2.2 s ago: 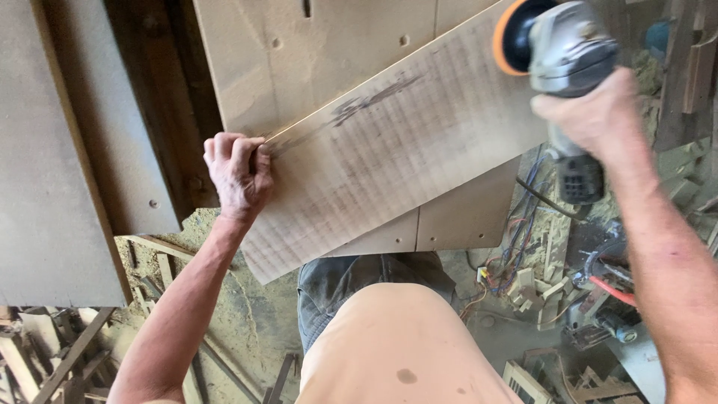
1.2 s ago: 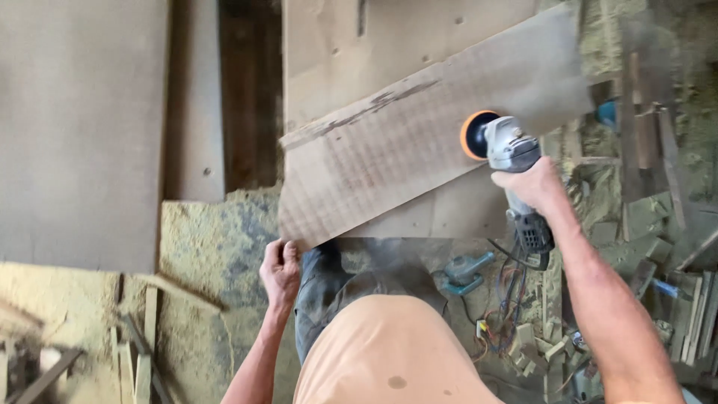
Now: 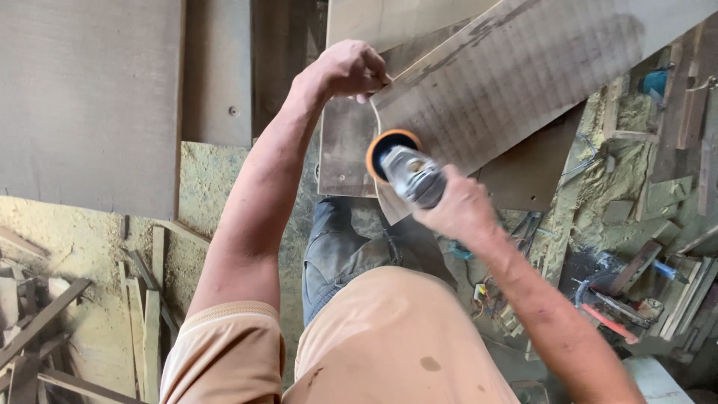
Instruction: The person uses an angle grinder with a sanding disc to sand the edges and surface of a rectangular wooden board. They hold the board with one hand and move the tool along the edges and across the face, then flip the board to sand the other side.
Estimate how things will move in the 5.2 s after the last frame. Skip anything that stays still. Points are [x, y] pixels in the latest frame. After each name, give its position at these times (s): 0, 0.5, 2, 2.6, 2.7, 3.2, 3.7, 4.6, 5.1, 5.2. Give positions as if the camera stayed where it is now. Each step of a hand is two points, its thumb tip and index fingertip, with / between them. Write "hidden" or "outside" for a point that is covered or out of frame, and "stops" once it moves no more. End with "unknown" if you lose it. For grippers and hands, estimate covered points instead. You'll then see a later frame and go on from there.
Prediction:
angle grinder with orange sanding disc: [418, 183] [414, 167] [418, 211] [563, 105] [598, 82] [671, 34] [546, 91] [417, 224] [444, 209] [459, 198]
wooden board with one curved end: [527, 73] [520, 74] [513, 81] [532, 66] [533, 65] [524, 56] [532, 48] [506, 81] [506, 88] [508, 88]
left hand: [381, 83]/[387, 90] [373, 86]/[385, 94] [380, 84]/[379, 89] [403, 66]/[377, 87] [401, 65]/[376, 86] [398, 62]/[375, 86] [397, 63]/[376, 86] [396, 77]/[369, 79] [388, 77]/[369, 83] [388, 77]/[369, 84]
right hand: [413, 203]/[445, 179] [406, 195]/[435, 168] [417, 235]/[440, 210] [541, 134]/[553, 119] [575, 109]/[586, 93] [637, 44]/[650, 27] [527, 120]/[541, 102] [417, 246]/[440, 222] [437, 235]/[462, 213] [451, 224]/[476, 204]

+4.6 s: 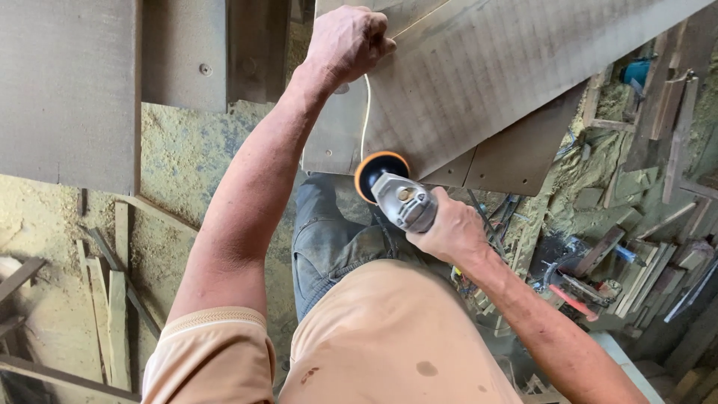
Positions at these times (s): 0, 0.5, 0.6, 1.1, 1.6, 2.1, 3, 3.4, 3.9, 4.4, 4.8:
angle grinder with orange sanding disc: [408, 206] [437, 191] [453, 180] [532, 133] [620, 103] [713, 48] [567, 97] [516, 143] [545, 114] outside outside
wooden board with one curved end: [510, 56] [510, 64] [512, 63] [522, 55] [527, 54] [538, 35] [501, 30] [501, 21] [502, 27] [505, 34] [540, 35]
left hand: [393, 45]/[363, 45] [384, 44]/[363, 49] [385, 43]/[363, 50] [397, 45]/[374, 49] [405, 39]/[398, 32] [402, 48]/[393, 38] [387, 36]/[380, 28] [391, 27]/[381, 21] [390, 32]/[378, 25] [388, 50]/[383, 39] [404, 41]/[398, 32]
right hand: [408, 230]/[432, 205] [429, 219]/[455, 196] [444, 208]/[469, 187] [511, 162]/[533, 144] [591, 118]/[598, 119] [675, 65]/[686, 66] [567, 124]/[573, 117] [509, 176]/[517, 166] [543, 147]/[545, 142] outside [653, 37]/[672, 27]

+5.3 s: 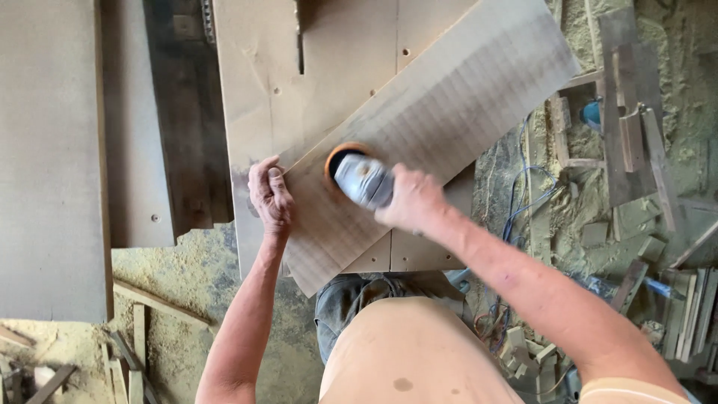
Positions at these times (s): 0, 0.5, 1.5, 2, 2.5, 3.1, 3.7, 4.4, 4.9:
angle grinder with orange sanding disc: [368, 183] [523, 48] [298, 195] [359, 141] [517, 28] [547, 81] [370, 226] [322, 270] [324, 291]
wooden board with one curved end: [424, 140] [412, 126] [400, 144] [410, 142] [416, 134] [416, 130] [381, 165] [373, 175] [364, 183]
left hand: [272, 169]/[279, 158] [282, 171]/[286, 163] [305, 269]/[284, 259] [300, 253]/[285, 252] [296, 255]/[282, 253] [296, 255]/[283, 252] [276, 292]/[282, 283] [310, 280]/[315, 278] [293, 277]/[308, 278]
right hand: [378, 213]/[395, 190] [503, 72]/[512, 60] [312, 223]/[328, 193] [361, 173]/[382, 149] [503, 58]/[508, 51] [527, 103]/[531, 92] [364, 265]/[386, 232] [330, 297]/[342, 265] [331, 317]/[344, 282]

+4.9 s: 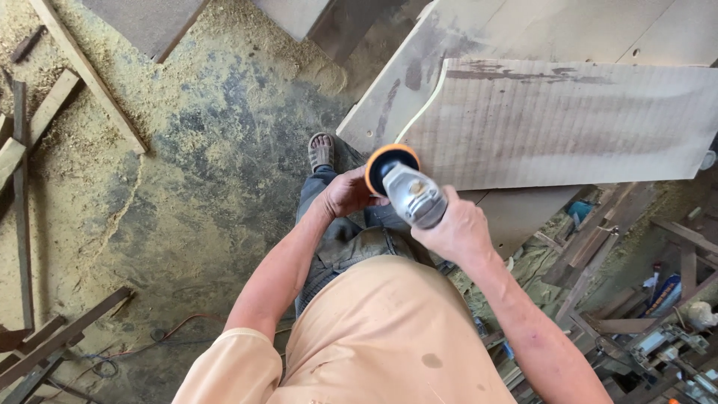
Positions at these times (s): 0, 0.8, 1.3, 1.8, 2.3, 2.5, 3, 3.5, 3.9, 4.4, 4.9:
angle grinder with orange sanding disc: [415, 196] [480, 123] [548, 106] [505, 167] [516, 192] [597, 192] [713, 184] [625, 137] [474, 107] [645, 168] [664, 276]
wooden board with one curved end: [555, 126] [568, 121] [562, 120] [555, 118] [571, 126] [577, 130] [590, 125] [590, 126] [586, 121] [610, 146] [656, 171]
left hand: [375, 163]/[387, 174] [379, 171]/[380, 176] [376, 169]/[381, 177] [366, 149]/[384, 172] [366, 168]/[366, 177] [376, 173]/[371, 180] [374, 170]/[372, 180] [377, 169]/[367, 178] [380, 172]/[365, 177] [441, 218]/[440, 218] [612, 327]/[640, 318]
right hand: [412, 223]/[437, 201] [464, 156]/[491, 137] [517, 136]/[532, 129] [472, 195]/[496, 189] [488, 221]/[509, 209] [563, 207]/[576, 204] [681, 187]/[691, 185] [601, 160]/[612, 151] [476, 145]/[492, 127] [603, 185]/[611, 182] [643, 258]/[618, 247]

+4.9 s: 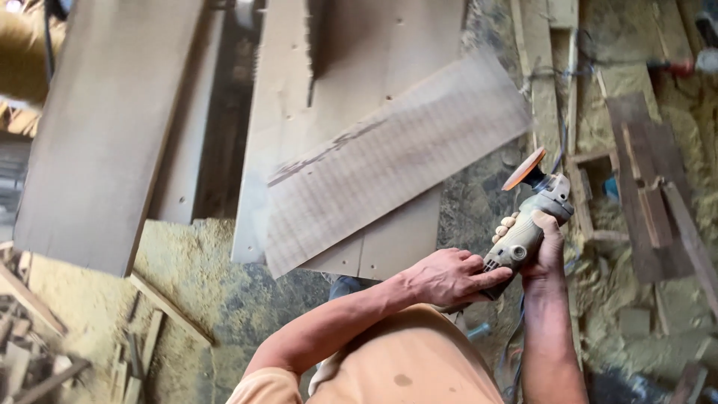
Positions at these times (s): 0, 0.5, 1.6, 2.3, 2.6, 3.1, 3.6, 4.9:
angle grinder with orange sanding disc: [534, 220] [572, 259] [592, 256] [560, 231] [533, 209] [506, 199] [375, 291] [482, 70]
wooden board with one curved end: [395, 163] [404, 150] [358, 184] [353, 183] [353, 183] [353, 183] [356, 186] [372, 164]
left hand: [486, 295]/[509, 271] [332, 249]/[286, 230] [280, 276]/[266, 284] [429, 236]/[413, 201] [464, 272]/[461, 244] [471, 241]/[453, 215] [277, 254]/[269, 250] [271, 246]/[268, 243]
right hand: [536, 213]/[515, 216] [580, 251]/[560, 250] [600, 241]/[579, 247] [560, 220]/[549, 225] [533, 200]/[521, 204] [524, 173]/[521, 180] [393, 309]/[401, 280] [471, 89]/[473, 81]

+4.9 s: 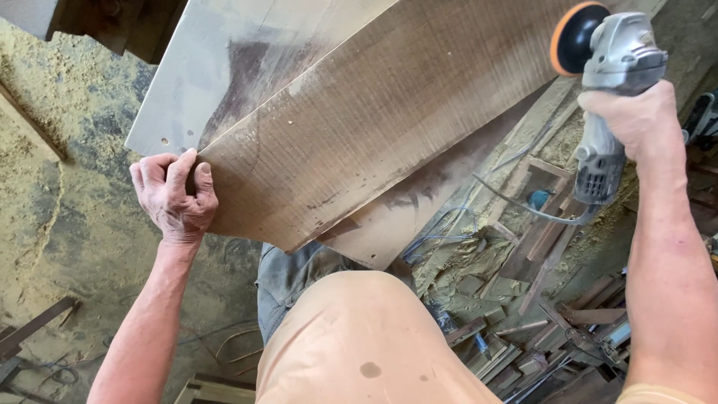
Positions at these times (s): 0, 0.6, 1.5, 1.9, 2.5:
angle grinder with orange sanding disc: [617, 90] [435, 181] [428, 200] [528, 141] [301, 268]
wooden board with one curved end: [398, 112] [376, 118] [362, 128] [350, 130] [337, 149]
left hand: [200, 161]/[195, 151] [203, 160]/[193, 154] [194, 162]/[190, 156] [196, 162]/[191, 156] [168, 176]/[166, 166]
right hand: [583, 104]/[591, 91] [412, 218]/[440, 197] [408, 232]/[427, 206] [498, 153]/[505, 144] [302, 301]/[330, 272]

